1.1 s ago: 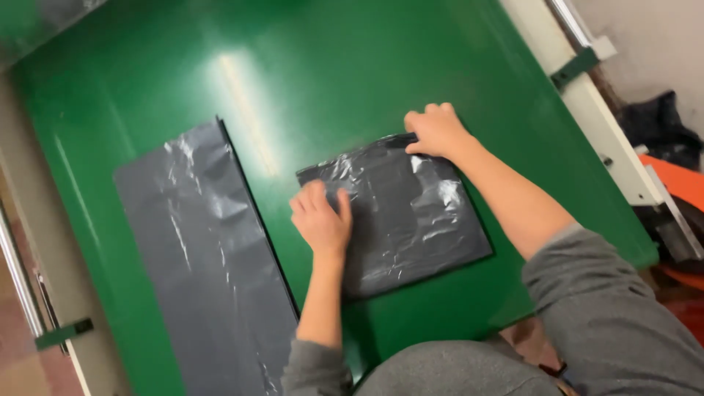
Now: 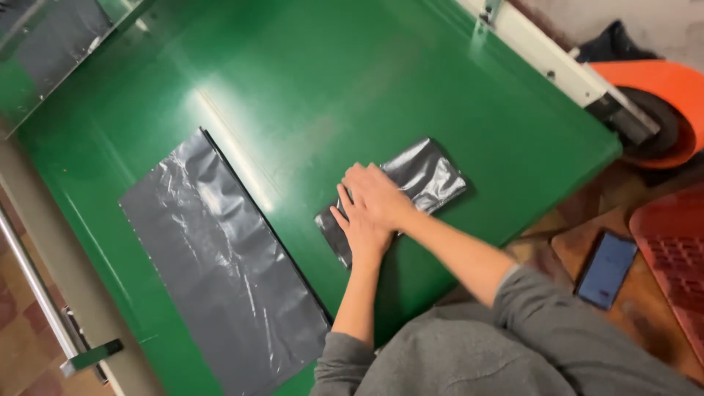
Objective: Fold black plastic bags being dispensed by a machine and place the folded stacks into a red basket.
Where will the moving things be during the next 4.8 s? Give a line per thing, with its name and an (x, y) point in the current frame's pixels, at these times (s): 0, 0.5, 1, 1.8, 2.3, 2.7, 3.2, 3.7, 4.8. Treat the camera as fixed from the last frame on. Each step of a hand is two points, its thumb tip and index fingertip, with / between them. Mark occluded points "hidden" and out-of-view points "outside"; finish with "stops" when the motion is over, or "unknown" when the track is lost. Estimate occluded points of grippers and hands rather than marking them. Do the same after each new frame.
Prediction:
black plastic bag stack: (401, 196) (393, 212) (405, 224) (421, 207) stops
black plastic bag stack: (225, 264) (225, 264) (225, 264) (198, 297) (219, 311) (259, 321) (239, 298) (232, 300) (314, 264)
left hand: (388, 209)/(363, 181) (375, 272)/(371, 268) (367, 219)/(357, 224) outside outside (146, 344)/(144, 334) (137, 303)/(121, 305) (123, 353)/(162, 317) (275, 270)/(274, 275)
right hand: (356, 206)/(348, 178) (395, 278)/(376, 249) (426, 236)/(414, 230) outside/(270, 367) (313, 392)/(297, 395) (269, 270)/(272, 264) (225, 242)/(219, 224) (262, 309)/(248, 311) (338, 269)/(332, 268)

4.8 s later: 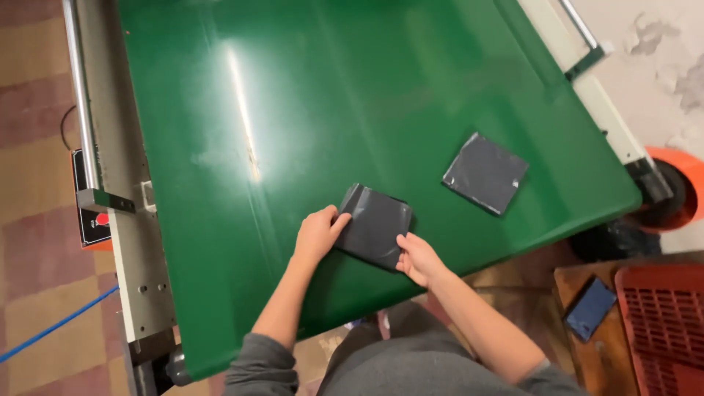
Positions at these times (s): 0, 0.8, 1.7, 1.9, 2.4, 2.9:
black plastic bag stack: (373, 225) (513, 169) (577, 209) (652, 278) outside outside
left hand: (348, 214)/(339, 221) (480, 147)/(470, 146) (552, 201)/(572, 188) (687, 265)/outside (643, 298)/(663, 289) (467, 258)/(453, 272)
right hand: (398, 235)/(391, 233) (530, 170)/(554, 159) (561, 210)/(588, 180) (648, 286)/(668, 264) outside outside

